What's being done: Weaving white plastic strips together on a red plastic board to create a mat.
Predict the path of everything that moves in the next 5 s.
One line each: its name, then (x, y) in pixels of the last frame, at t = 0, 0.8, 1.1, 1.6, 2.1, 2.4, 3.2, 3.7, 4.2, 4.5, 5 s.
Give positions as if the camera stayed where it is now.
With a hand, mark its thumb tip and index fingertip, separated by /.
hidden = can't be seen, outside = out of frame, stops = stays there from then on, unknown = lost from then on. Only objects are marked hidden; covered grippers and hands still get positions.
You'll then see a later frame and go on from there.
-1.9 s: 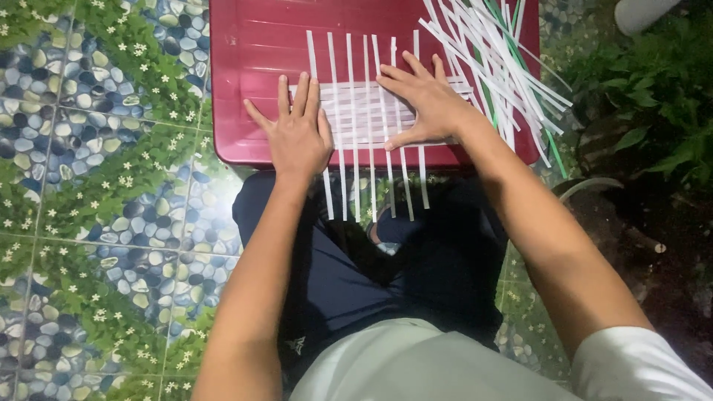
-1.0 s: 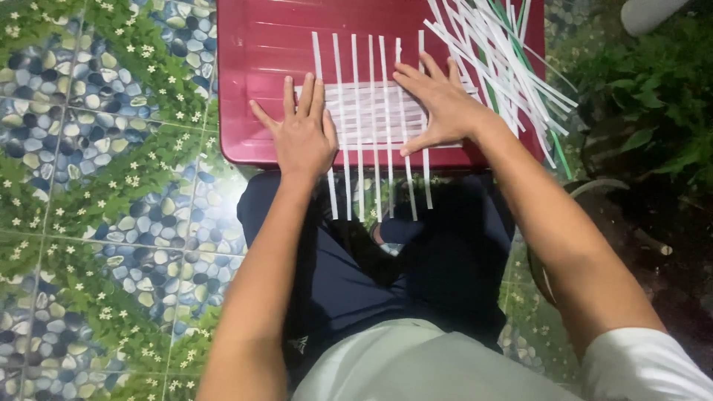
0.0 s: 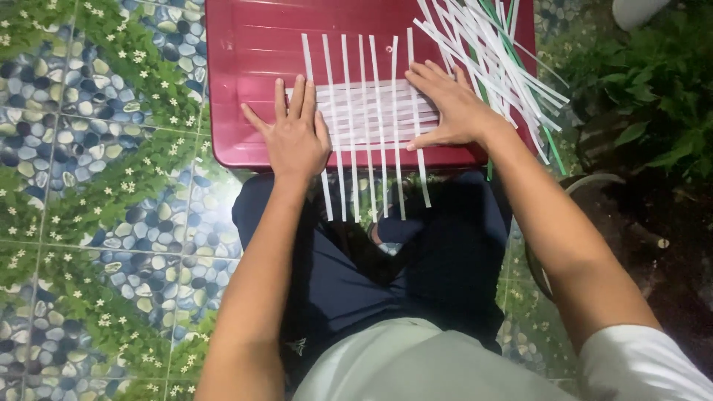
woven white strip mat: (365, 117) (365, 115) (364, 115) (365, 114) (367, 135) (367, 134) (368, 137) (366, 130) (376, 126) stops
left hand: (320, 113)/(310, 79) (320, 112)/(311, 78) (321, 113)/(311, 79) (320, 113)/(313, 78) (321, 133)/(317, 103) (323, 126)/(316, 103) (325, 124)/(312, 106) (282, 101)/(295, 87) (242, 206)/(267, 206) (245, 209)/(266, 209) (246, 213)/(265, 211)
right hand: (409, 151)/(406, 72) (425, 154)/(413, 81) (421, 153)/(410, 79) (402, 164)/(390, 80) (405, 169)/(394, 97) (404, 166)/(394, 104) (407, 169)/(397, 112) (407, 155)/(404, 90) (479, 81)/(487, 63) (453, 65)/(466, 63) (477, 23)/(467, 30)

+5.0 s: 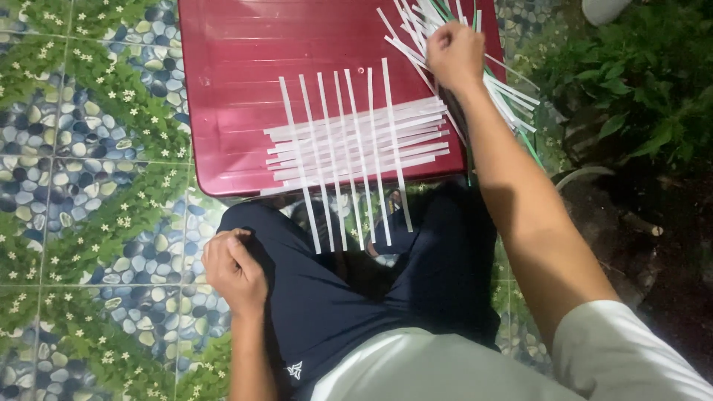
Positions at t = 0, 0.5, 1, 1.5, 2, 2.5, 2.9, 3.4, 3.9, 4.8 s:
single white plastic strip: hidden hidden (460, 96) (457, 105) (449, 99) (450, 93) (451, 93) (448, 94) (444, 109) (442, 102)
left hand: (228, 241)/(248, 237) (282, 195)/(277, 182) (370, 125)/(367, 92) (383, 126)/(370, 101) (376, 129)/(369, 98) stops

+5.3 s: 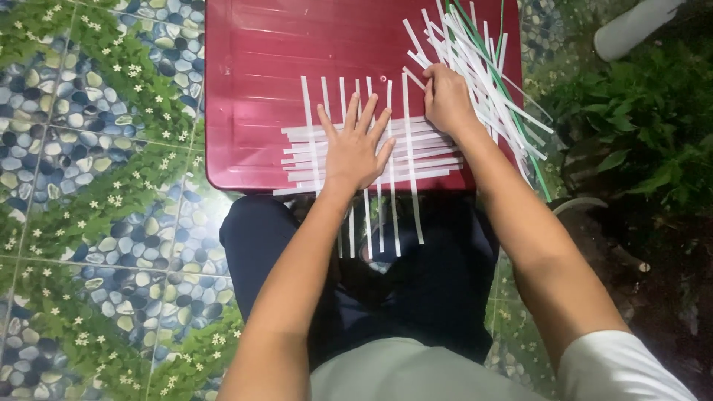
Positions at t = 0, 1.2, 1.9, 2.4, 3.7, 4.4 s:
single white plastic strip: (459, 125) hidden (455, 131) (455, 131) (487, 95) (501, 123)
right hand: (430, 83)/(424, 77) (424, 181)/(419, 149) (418, 187)/(405, 131) (413, 190)/(407, 120) (453, 74)/(444, 79) (440, 92)/(434, 93)

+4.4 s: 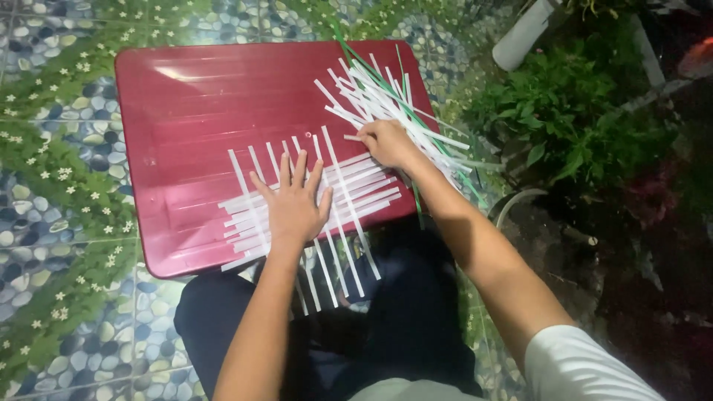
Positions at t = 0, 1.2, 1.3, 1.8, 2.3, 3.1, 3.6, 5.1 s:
single white plastic strip: (421, 151) (408, 137) (405, 137) (394, 141) (390, 143) (389, 145) (382, 147) (374, 147)
left hand: (330, 188)/(321, 163) (330, 188)/(321, 163) (329, 189)/(321, 162) (329, 189)/(320, 162) (330, 189)/(320, 163) (328, 189)/(314, 161) (310, 188)/(303, 174) (311, 189)/(305, 177)
right hand: (361, 137)/(357, 139) (351, 145)/(345, 147) (348, 148)/(343, 148) (343, 152)/(336, 149) (344, 156)/(340, 143) (344, 154)/(337, 147) (340, 154)/(334, 136) (304, 157)/(287, 119)

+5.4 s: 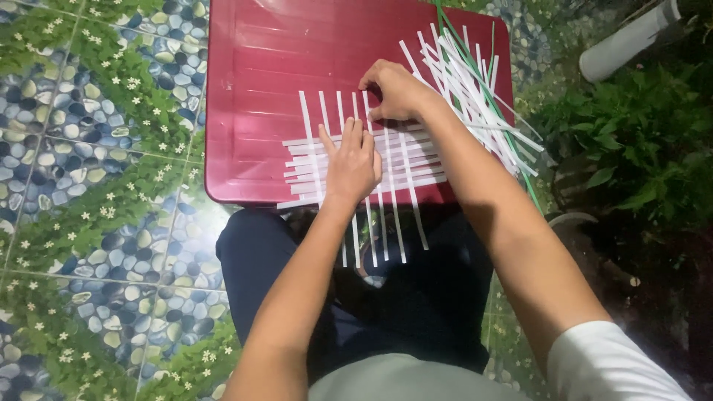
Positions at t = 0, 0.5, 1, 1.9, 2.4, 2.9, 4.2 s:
single white plastic strip: (443, 121) (440, 114) (439, 115) (435, 114) (433, 116) stops
right hand: (369, 119)/(363, 88) (378, 103)/(363, 90) (376, 108)/(364, 83) (376, 118)/(379, 110) (377, 115)/(378, 116) (378, 119)/(377, 122) (379, 126)/(379, 119)

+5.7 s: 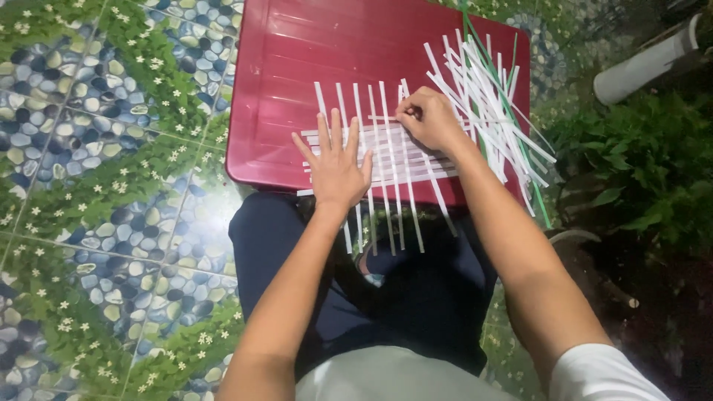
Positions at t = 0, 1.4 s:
right hand: (396, 118)/(397, 115) (362, 98)/(352, 82)

